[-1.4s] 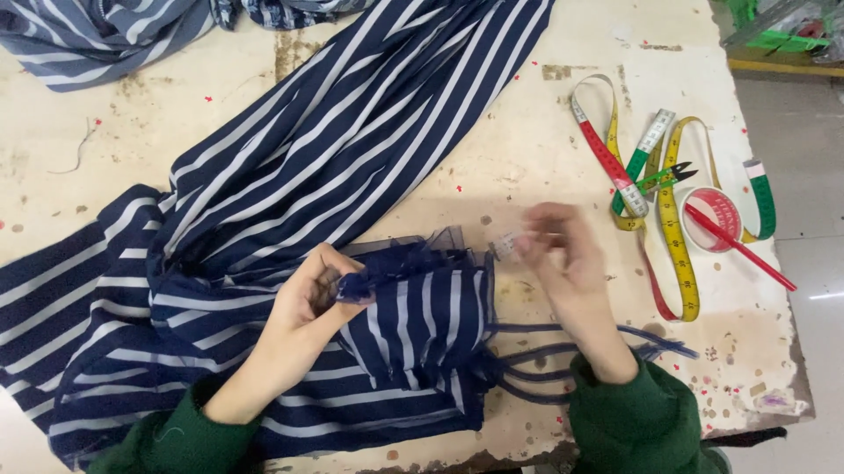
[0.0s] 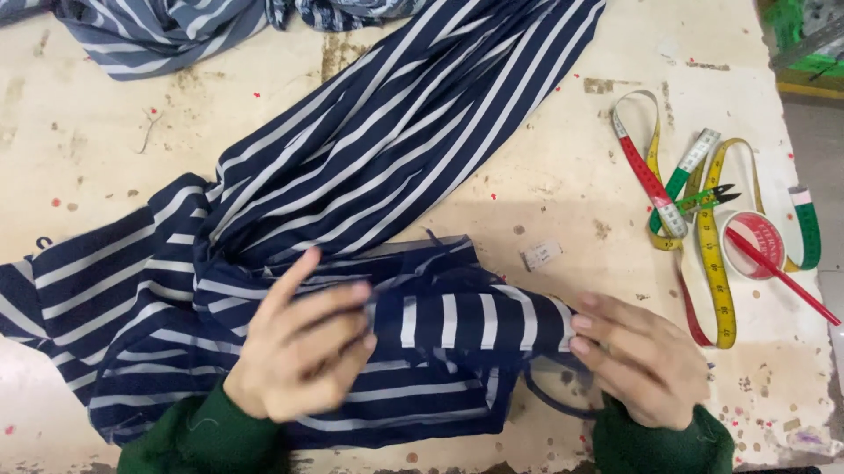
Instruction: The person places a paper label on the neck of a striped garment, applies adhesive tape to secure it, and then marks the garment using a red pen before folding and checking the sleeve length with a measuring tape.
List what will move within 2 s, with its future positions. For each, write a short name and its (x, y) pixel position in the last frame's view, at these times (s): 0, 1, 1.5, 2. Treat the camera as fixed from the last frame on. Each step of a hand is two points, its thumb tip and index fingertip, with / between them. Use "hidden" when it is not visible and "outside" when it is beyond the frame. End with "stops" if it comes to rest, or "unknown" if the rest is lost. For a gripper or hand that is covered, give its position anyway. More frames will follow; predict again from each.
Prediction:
left hand: (360, 332)/(361, 354) (427, 318)/(393, 310) (398, 310)/(367, 284) (408, 442)/(414, 423)
right hand: (581, 348)/(575, 339) (497, 332)/(505, 281) (534, 311)/(548, 278) (587, 379)/(587, 375)

